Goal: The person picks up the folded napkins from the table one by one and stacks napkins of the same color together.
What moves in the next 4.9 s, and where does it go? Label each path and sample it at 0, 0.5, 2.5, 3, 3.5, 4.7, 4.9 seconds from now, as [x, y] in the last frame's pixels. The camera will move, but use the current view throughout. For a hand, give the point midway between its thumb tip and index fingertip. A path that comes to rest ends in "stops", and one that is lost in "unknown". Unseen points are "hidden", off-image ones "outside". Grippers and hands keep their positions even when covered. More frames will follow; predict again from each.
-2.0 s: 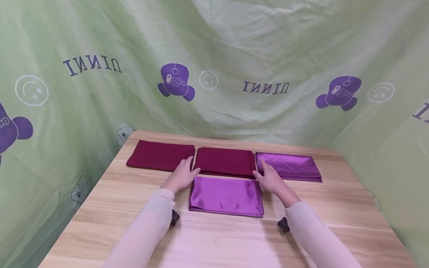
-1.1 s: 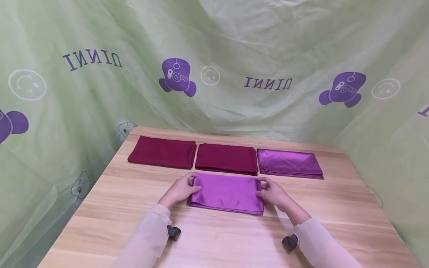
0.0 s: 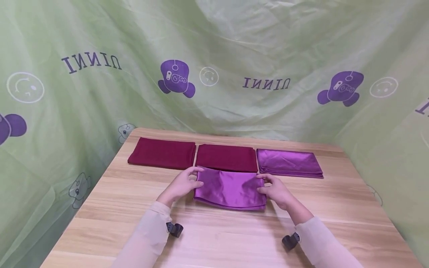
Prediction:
folded purple satin napkin: [231, 189] [240, 180] [291, 164] stops
left hand: [203, 178] [213, 169] [266, 158] [266, 157] [263, 159] [225, 146] [218, 147]
right hand: [258, 185] [268, 177] unknown

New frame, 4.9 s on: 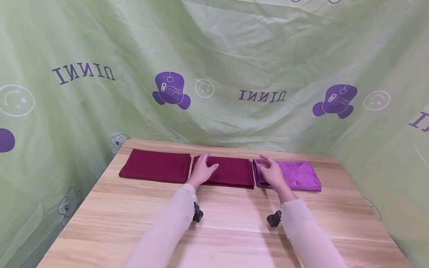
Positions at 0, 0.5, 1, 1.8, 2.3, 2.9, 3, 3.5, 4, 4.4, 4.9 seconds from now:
folded burgundy napkin: [223, 171] [223, 171] [223, 171] [222, 171] [221, 170] [212, 167] [209, 167] [194, 163] [174, 162] [162, 162] [158, 162]
left hand: [214, 159] [202, 162] [200, 165] [198, 166] [195, 164] [186, 162] [183, 161] [167, 159] [146, 155] [135, 153] [131, 153]
right hand: [260, 160] [249, 166] [247, 171] [246, 169] [245, 167] [237, 163] [235, 162] [221, 161] [201, 161] [189, 161] [185, 163]

